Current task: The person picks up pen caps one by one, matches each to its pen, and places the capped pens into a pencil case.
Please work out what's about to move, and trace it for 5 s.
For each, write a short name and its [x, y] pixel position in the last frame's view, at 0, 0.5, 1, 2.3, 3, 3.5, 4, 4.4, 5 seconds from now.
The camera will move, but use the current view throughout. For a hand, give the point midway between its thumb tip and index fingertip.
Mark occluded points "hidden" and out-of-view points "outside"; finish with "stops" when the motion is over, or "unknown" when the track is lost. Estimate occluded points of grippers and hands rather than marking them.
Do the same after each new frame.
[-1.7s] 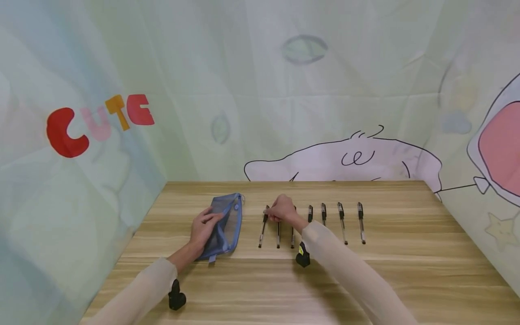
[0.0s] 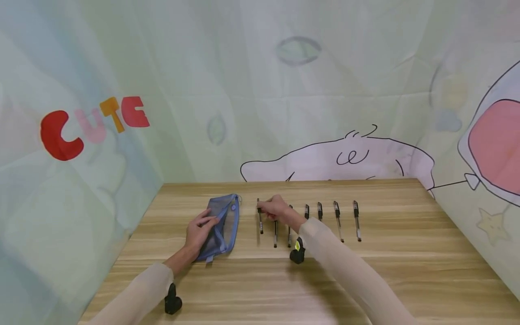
black capped gel pen: [260, 217] [245, 218] [231, 221] hidden hidden hidden hidden hidden hidden
right hand: [250, 208] [236, 206] [224, 210] [214, 225] [213, 227] [220, 224] [262, 208] [269, 212] [264, 215]

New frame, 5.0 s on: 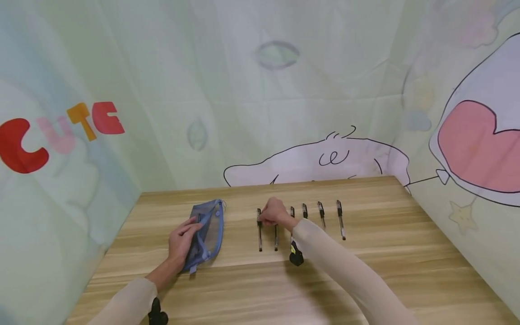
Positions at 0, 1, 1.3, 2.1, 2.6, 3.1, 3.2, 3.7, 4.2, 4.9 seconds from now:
black capped gel pen: [259, 229] [237, 222] [226, 216] hidden hidden hidden hidden hidden hidden hidden
right hand: [250, 220] [230, 210] [221, 205] [204, 224] [221, 218] [259, 209] [264, 208] [271, 211] [267, 212] [264, 218]

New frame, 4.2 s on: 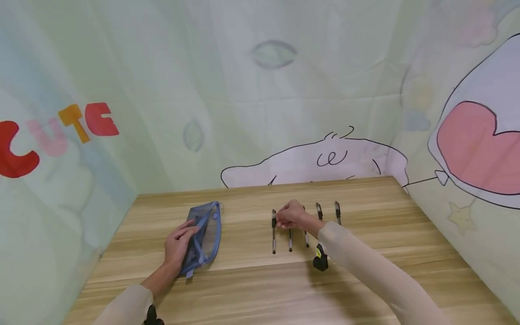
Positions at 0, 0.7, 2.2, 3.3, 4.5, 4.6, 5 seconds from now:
black capped gel pen: [274, 231] [273, 230] [222, 226] hidden hidden hidden hidden
right hand: [265, 214] [262, 220] [221, 212] [228, 217] [284, 210] [282, 213] [277, 220]

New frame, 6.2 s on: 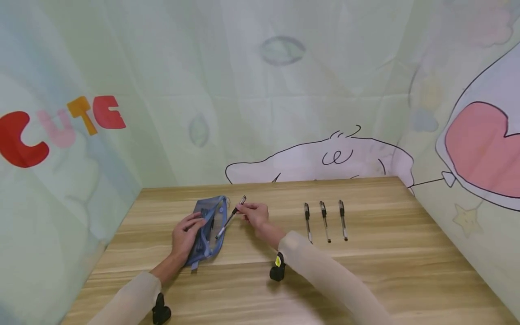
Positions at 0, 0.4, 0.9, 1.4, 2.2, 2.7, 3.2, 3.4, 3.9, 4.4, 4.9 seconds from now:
black capped gel pen: [231, 217] [220, 226] [214, 229] stops
black capped gel pen: [308, 223] [308, 223] [308, 223] [308, 223] [308, 223] [307, 224] [307, 224] [307, 223] [303, 217] [273, 217] [231, 215]
right hand: [228, 205] [215, 214] [214, 219] [249, 205] [298, 204] [296, 211] [292, 215] [290, 215] [285, 209] [262, 203] [226, 204]

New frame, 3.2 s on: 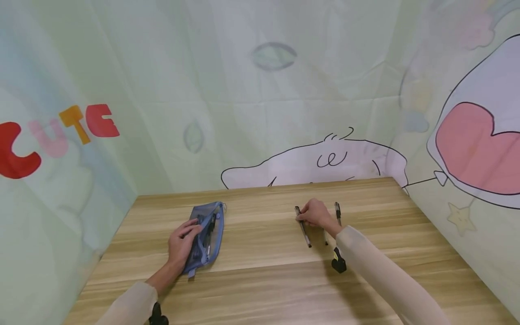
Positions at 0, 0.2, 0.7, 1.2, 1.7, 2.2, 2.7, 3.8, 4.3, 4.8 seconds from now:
black capped gel pen: [303, 227] [303, 225] [299, 220] [269, 220] [227, 220] [214, 233] [213, 233] [211, 234] [210, 232] hidden
right hand: [288, 218] [286, 219] [282, 212] [258, 207] [222, 209] [209, 220] [207, 229] [203, 237] [202, 238] [246, 219]

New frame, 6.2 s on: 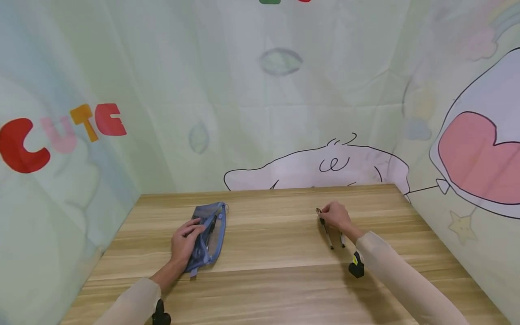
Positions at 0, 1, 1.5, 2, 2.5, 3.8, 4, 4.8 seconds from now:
black capped gel pen: [325, 228] [302, 228] [264, 226] [233, 225] [219, 231] [214, 234] stops
right hand: [309, 214] [288, 214] [256, 213] [228, 212] [215, 218] [257, 207] [278, 203] [330, 214]

